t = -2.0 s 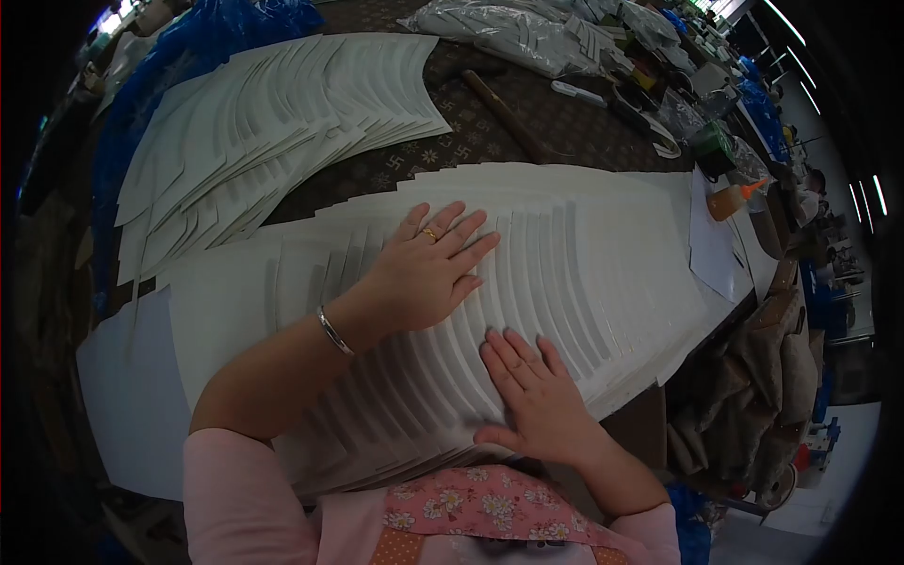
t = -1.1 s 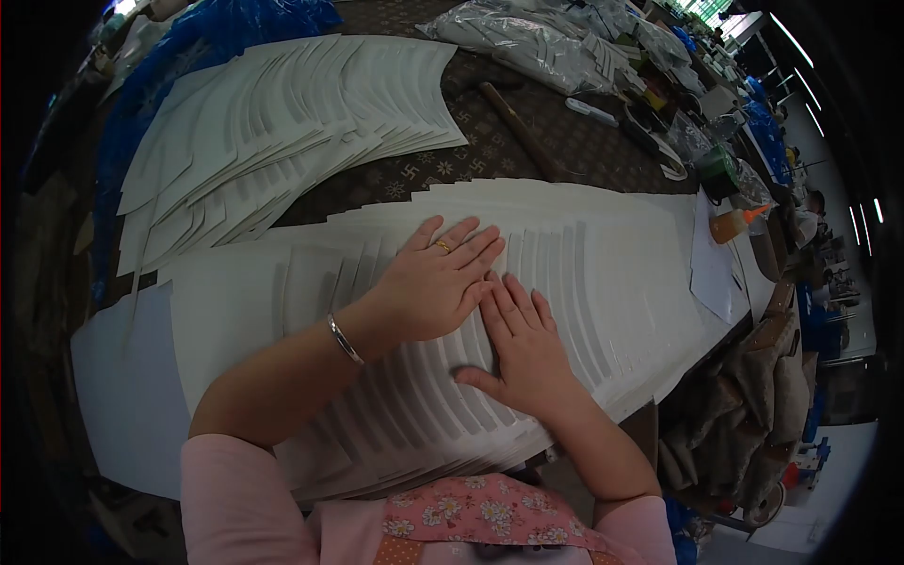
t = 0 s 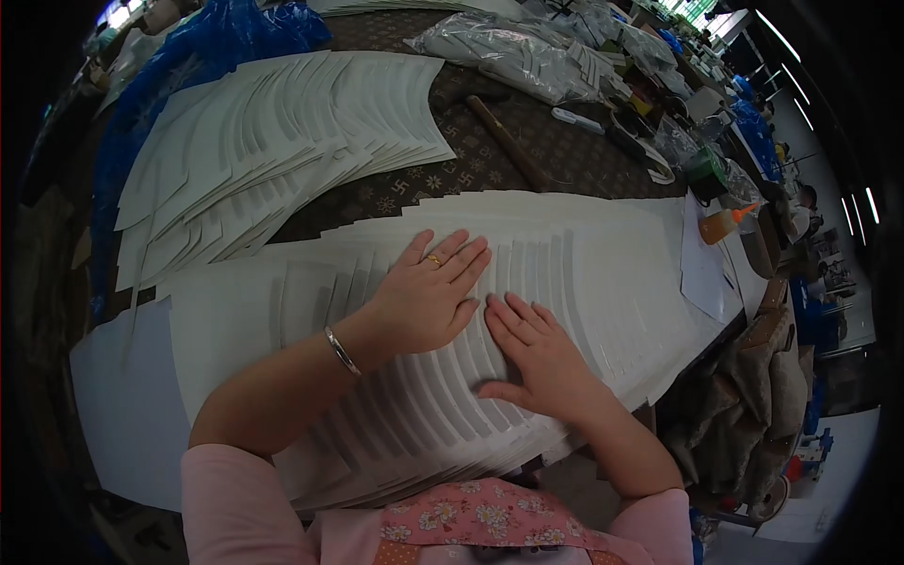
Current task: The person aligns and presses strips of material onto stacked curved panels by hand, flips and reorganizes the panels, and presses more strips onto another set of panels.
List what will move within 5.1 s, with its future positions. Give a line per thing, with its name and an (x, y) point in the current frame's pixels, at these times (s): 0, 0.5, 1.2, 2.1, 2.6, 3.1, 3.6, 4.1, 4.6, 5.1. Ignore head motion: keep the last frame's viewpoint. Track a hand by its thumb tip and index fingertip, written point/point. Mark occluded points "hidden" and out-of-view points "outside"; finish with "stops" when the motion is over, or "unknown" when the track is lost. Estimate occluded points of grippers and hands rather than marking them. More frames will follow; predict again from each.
narrow off-white strip: (136, 292) (136, 292) (136, 292) (136, 292) (145, 308) (134, 402) (161, 430) (163, 430) (166, 435) (104, 222)
left hand: (469, 303)/(483, 253) (485, 456)/(506, 396) (392, 332)/(403, 277) (256, 232)/(238, 183) (152, 269)/(148, 261) (136, 371)/(131, 359) (163, 434)/(151, 422) (161, 437)/(150, 422) (167, 444)/(157, 429) (103, 219)/(106, 209)
right hand: (480, 381)/(491, 307) (481, 294)/(486, 249) (436, 380)/(455, 310) (495, 420)/(508, 355) (559, 394)/(577, 355) (588, 380)/(596, 352) (599, 401)/(604, 388) (601, 401)/(596, 392) (496, 220)/(499, 184) (471, 182)/(481, 166)

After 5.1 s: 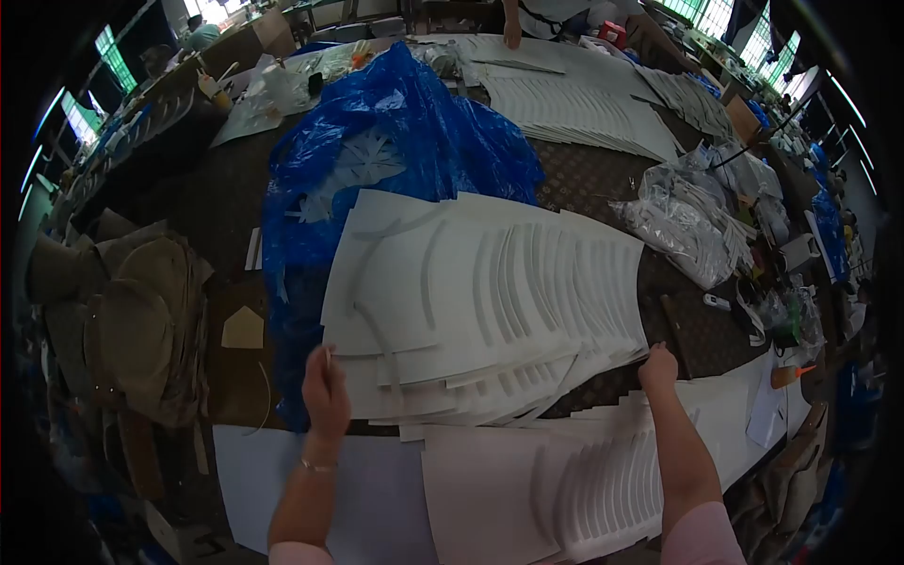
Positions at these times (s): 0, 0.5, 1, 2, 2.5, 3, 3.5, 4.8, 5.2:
bunch of curved white strips: hidden (347, 168) (333, 191) (364, 265) (349, 275) (391, 318) (396, 243) (764, 450) (787, 417)
left hand: (333, 363)/(332, 349) (348, 173)/(337, 175) (328, 182)/(328, 190) (386, 283)/(346, 273) (373, 294)/(349, 291) (405, 352)/(384, 343) (402, 270)/(376, 259) (755, 470)/(754, 464) (773, 467)/(773, 441)
right hand: (649, 363)/(655, 349) (651, 372)/(660, 349) (653, 369)/(661, 348) (636, 383)/(655, 354) (635, 385)/(653, 354) (627, 393)/(651, 355) (632, 382)/(652, 357) (750, 482)/(746, 470) (773, 443)/(777, 429)

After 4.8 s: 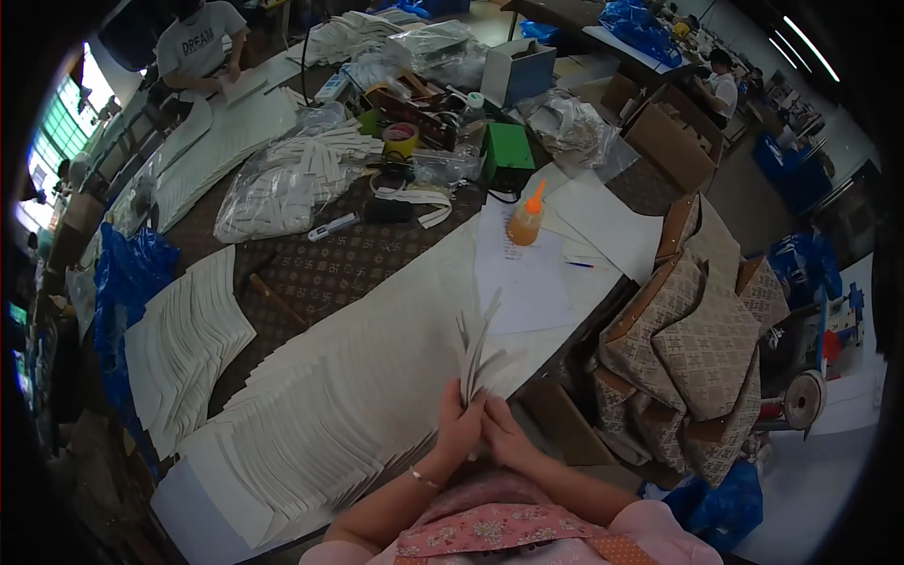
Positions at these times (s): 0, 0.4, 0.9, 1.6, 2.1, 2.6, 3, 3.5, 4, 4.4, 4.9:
bunch of curved white strips: (473, 360) (514, 287) (495, 259) (489, 270) stops
curved white strip: hidden hidden hidden hidden hidden (532, 285) (555, 379) (406, 477) (346, 415) (349, 404) (350, 402)
left hand: (478, 392)/(476, 383) (514, 377)/(490, 339) (377, 547)/(384, 542) (470, 516)/(475, 509) (452, 524)/(457, 514) (410, 477)/(418, 466) (380, 513)/(390, 499) (375, 492)/(388, 471) (326, 372)/(325, 361) (331, 359)/(332, 349) (335, 360)/(335, 349)
right hand: (474, 414)/(466, 395) (521, 333)/(523, 307) (535, 285)/(539, 266) (533, 291)/(530, 271) (527, 294)/(523, 280) (529, 299)/(522, 287) (575, 370)/(578, 365) (457, 462)/(466, 460) (389, 456)/(385, 445) (382, 448)/(379, 436) (383, 451)/(380, 438)

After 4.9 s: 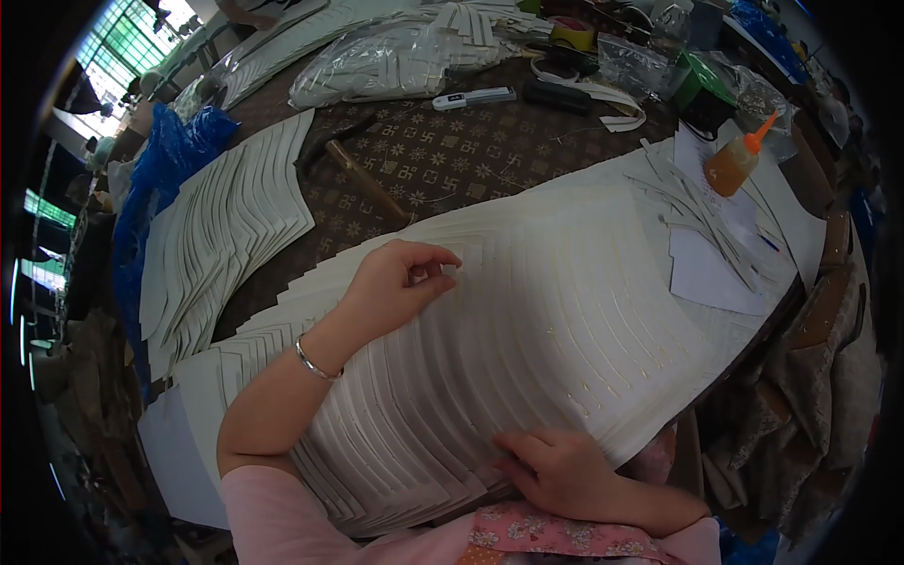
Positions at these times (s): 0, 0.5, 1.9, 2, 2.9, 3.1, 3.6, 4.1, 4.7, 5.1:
curved white strip: hidden hidden hidden hidden hidden hidden hidden (697, 216) (534, 408) (578, 410)
curved white strip: hidden hidden hidden hidden hidden hidden hidden (708, 229) (673, 415) (710, 396)
left hand: (448, 286)/(452, 267) (450, 288)/(452, 267) (466, 399)/(451, 299) (468, 403)/(451, 299) (466, 381)/(450, 298) (465, 384)/(450, 299) (468, 407)/(449, 309) (469, 505)/(501, 452) (574, 442)/(593, 410) (556, 410)/(574, 406)
right hand: (499, 467)/(499, 443) (498, 467)/(499, 444) (506, 463)/(505, 448) (507, 462)/(506, 448) (518, 459)/(515, 456) (523, 462)/(518, 459) (547, 452)/(538, 445) (724, 257)/(727, 250) (645, 429)/(651, 416) (691, 399)/(697, 385)

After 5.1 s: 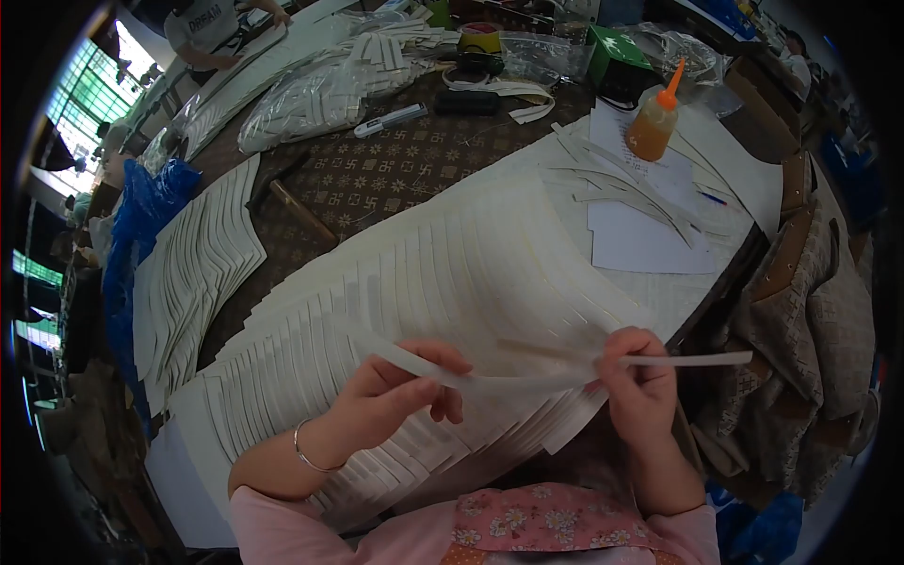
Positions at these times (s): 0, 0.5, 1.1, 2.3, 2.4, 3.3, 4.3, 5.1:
curved white strip: (466, 383) (438, 415) (388, 369) (396, 363) (396, 364) (402, 357) stops
curved white strip: (636, 362) (651, 223) stops
left hand: (429, 380)/(457, 379) (397, 368)/(397, 347) (373, 296)/(375, 269) (381, 280)/(385, 265) (381, 280)/(385, 265) (382, 281)/(384, 259) (400, 366)/(385, 295) (424, 395)/(381, 295)
right hand: (608, 366)/(611, 351) (544, 442)/(520, 410) (450, 463)/(435, 431) (451, 444)/(444, 423) (452, 442)/(444, 423) (452, 444)/(448, 426) (454, 443)/(447, 426) (466, 440)/(460, 423)

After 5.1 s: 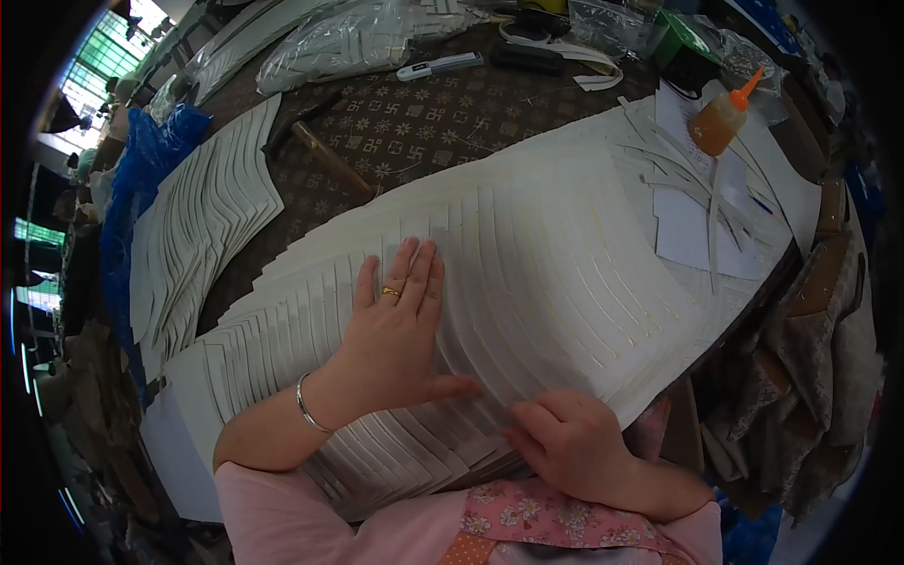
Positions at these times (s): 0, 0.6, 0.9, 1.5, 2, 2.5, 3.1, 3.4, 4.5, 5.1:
curved white strip: (713, 222) (713, 222) (713, 222) (686, 224) (493, 379) (473, 336) (468, 331) (470, 329) (474, 337) (474, 336)
left hand: (470, 381)/(429, 262) (458, 338)/(433, 247) (452, 326)/(438, 240) (469, 349)/(476, 274) (448, 305)/(458, 276) (448, 241)/(457, 220) (450, 242)/(457, 221) (447, 246)/(456, 209) (479, 372)/(453, 251) (481, 365)/(455, 253)
right hand: (516, 436)/(513, 418) (513, 426)/(491, 411) (512, 429)/(489, 411) (706, 275)/(716, 274) (558, 448)/(558, 435) (521, 428)/(521, 410) (520, 423)/(520, 401) (519, 421)/(519, 402) (525, 419)/(530, 407) (533, 418)/(523, 402)

